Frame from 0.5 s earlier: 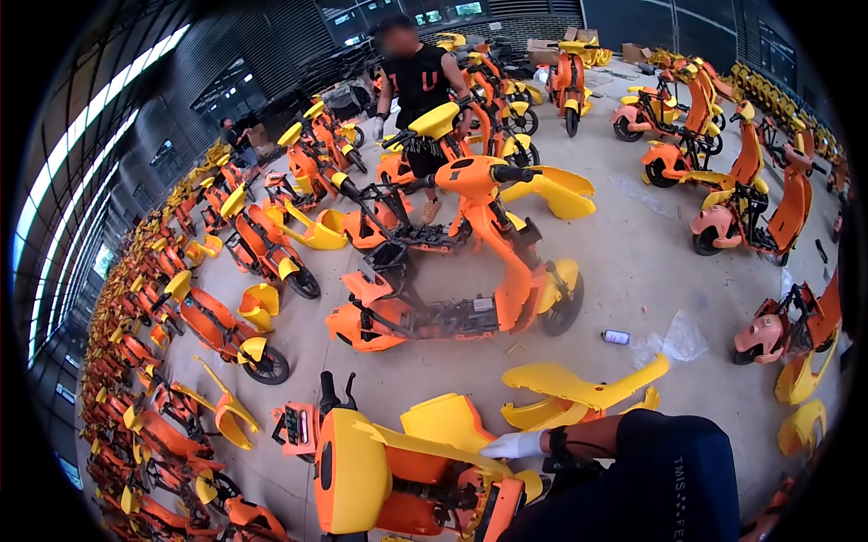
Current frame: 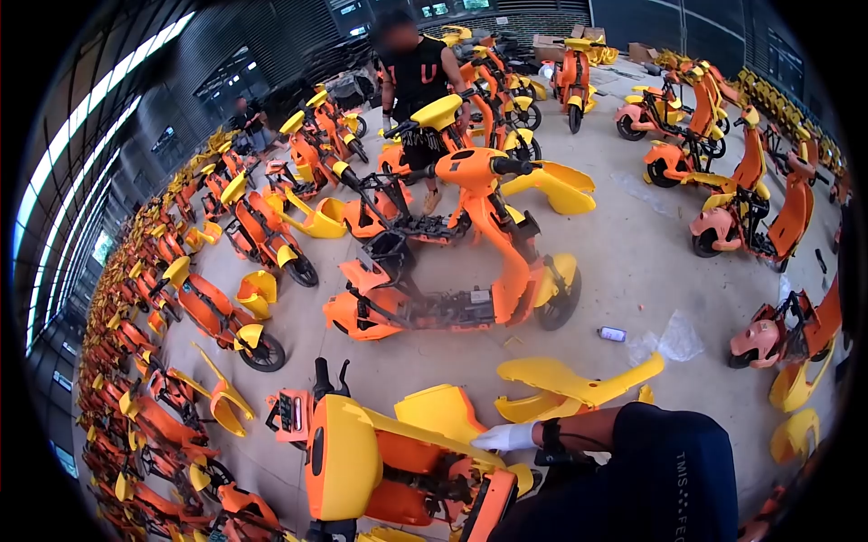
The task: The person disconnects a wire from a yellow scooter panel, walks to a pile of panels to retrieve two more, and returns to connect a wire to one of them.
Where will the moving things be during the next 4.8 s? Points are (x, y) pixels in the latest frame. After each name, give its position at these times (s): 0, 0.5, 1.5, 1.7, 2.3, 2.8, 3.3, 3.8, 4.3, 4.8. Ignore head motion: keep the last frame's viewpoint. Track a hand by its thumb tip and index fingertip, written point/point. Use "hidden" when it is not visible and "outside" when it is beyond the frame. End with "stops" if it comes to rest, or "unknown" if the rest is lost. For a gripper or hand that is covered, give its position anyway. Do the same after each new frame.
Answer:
yellow scooter front panel with orange headlight trim: hidden (478, 487) (506, 503) (499, 502) (484, 491) (467, 489) stops

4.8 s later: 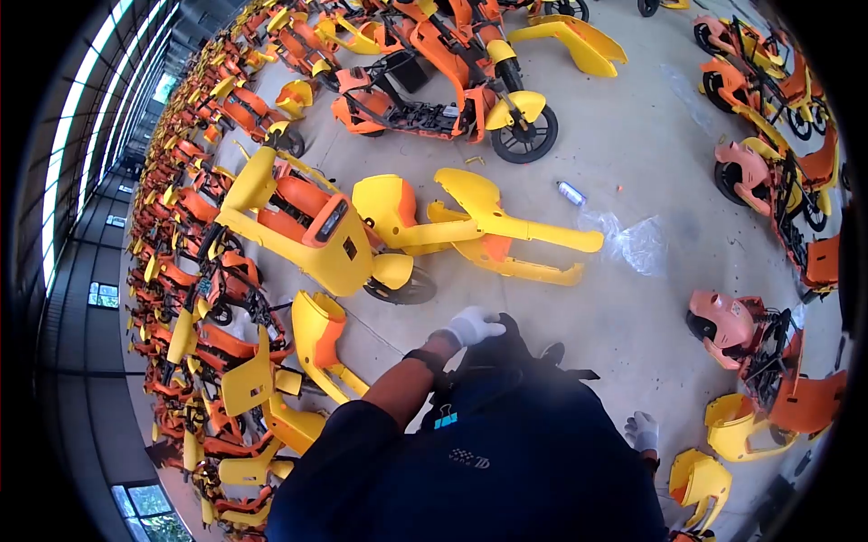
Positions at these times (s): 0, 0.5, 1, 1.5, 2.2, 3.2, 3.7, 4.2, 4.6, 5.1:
yellow scooter front panel with orange headlight trim: (339, 249) (339, 249) (339, 249) (333, 248) (324, 282) (349, 257) (337, 245) (331, 237) stops
left hand: (501, 330)/(495, 320) (426, 332)/(422, 332) (344, 407)/(348, 408) (373, 404)/(379, 404) (275, 341)/(293, 343) (291, 257)/(287, 258) (301, 269)/(290, 266) (365, 323)/(365, 317) (354, 320)/(355, 318) (436, 357)/(431, 352)
right hand: (637, 413)/(634, 413) (586, 355)/(594, 341) (315, 256)/(312, 223) (296, 255)/(310, 246) (311, 183)/(311, 197) (373, 221)/(378, 238) (388, 234)/(401, 242) (449, 235)/(467, 240) (490, 338)/(495, 342) (576, 408)/(572, 406)

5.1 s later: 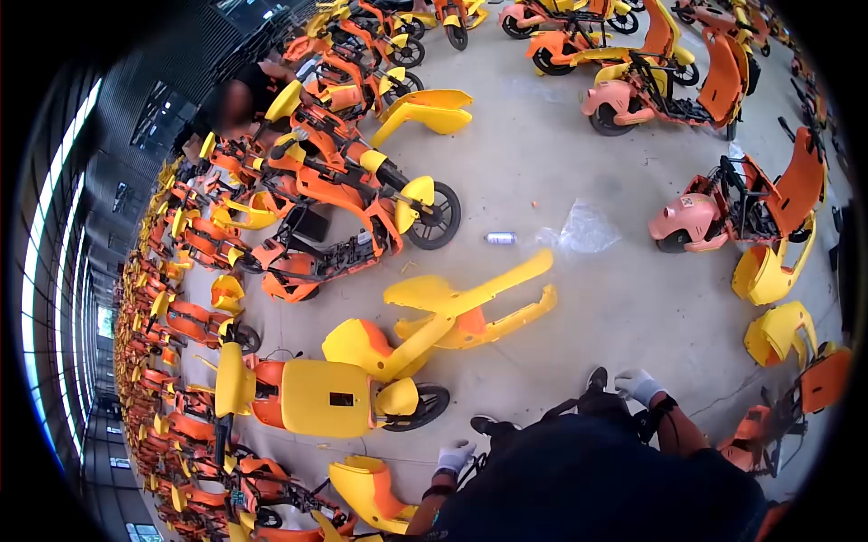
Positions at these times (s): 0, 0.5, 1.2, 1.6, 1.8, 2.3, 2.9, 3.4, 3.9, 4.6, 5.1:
left hand: (476, 434)/(469, 433) (535, 349)/(524, 345) (521, 212)/(512, 219) (538, 225)/(538, 236) (557, 164)/(554, 176) (530, 150)/(532, 162) (459, 122)/(457, 133) (498, 152)/(500, 156) (443, 75)/(444, 79) (456, 53)/(454, 62) (437, 29)/(436, 36)
right hand: (621, 383)/(618, 385) (686, 341)/(682, 340) (656, 178)/(654, 183) (630, 129)/(629, 133) (587, 74)/(586, 77) (554, 65)/(553, 69) (504, 55)/(505, 60) (524, 63)/(527, 67) (539, 42)/(547, 47) (518, 17)/(520, 18) (510, 8)/(511, 9)

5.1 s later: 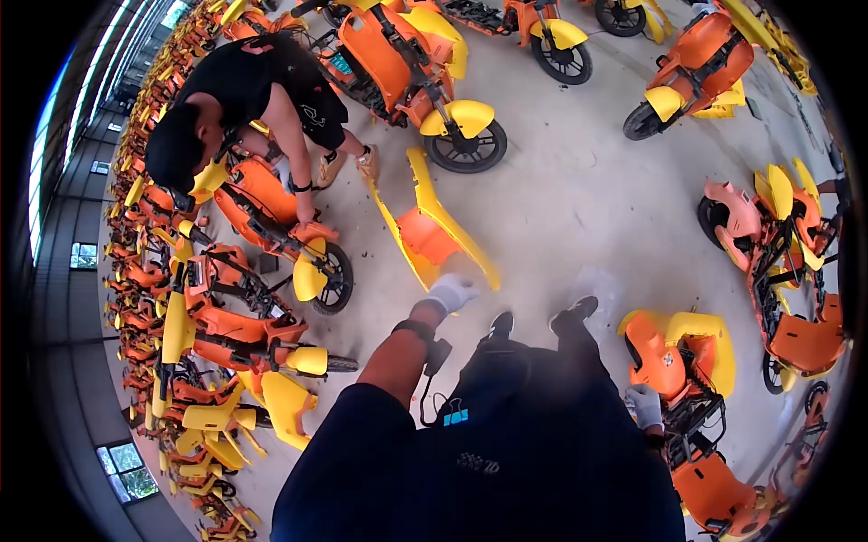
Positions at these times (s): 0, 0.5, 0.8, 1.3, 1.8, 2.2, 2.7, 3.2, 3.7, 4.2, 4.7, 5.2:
left hand: (477, 291)/(468, 285) (557, 262)/(543, 259) (578, 203)/(568, 203) (651, 104)/(646, 107) (662, 102)/(654, 105) (701, 75)/(695, 77) (717, 92)/(710, 96) (770, 125)/(766, 128) (775, 96)/(771, 98) unknown
right hand: (628, 392)/(628, 393) (707, 302)/(707, 304) (717, 282)/(714, 286) (723, 264)/(715, 277) (756, 199)/(752, 206) (779, 191)/(775, 193) (807, 167)/(804, 170) (814, 164)/(814, 168) (820, 156)/(819, 161) (821, 139)/(821, 142) unknown

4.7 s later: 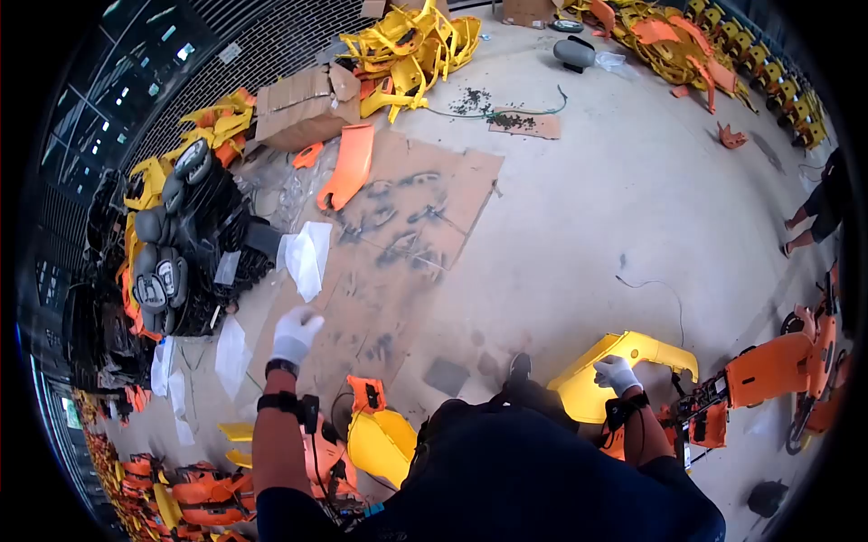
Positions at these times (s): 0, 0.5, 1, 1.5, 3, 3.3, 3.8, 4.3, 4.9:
yellow scooter front panel with orange headlight trim: hidden (406, 77) (406, 77) (406, 77) (406, 77) (406, 77) (406, 77) (409, 59) (492, 52)
left hand: (320, 321)/(312, 313) (404, 318)/(404, 326) (430, 147)/(428, 150) (452, 97)/(450, 104) (462, 29)/(461, 34) (449, 13)/(449, 18) (502, 2)/(503, 1) outside/(456, 1) outside
right hand: (596, 363)/(595, 367) (565, 253)/(568, 259) (553, 157)/(554, 165) (563, 73)/(565, 80) outside outside (404, 19)/(403, 21) outside/(395, 1) outside

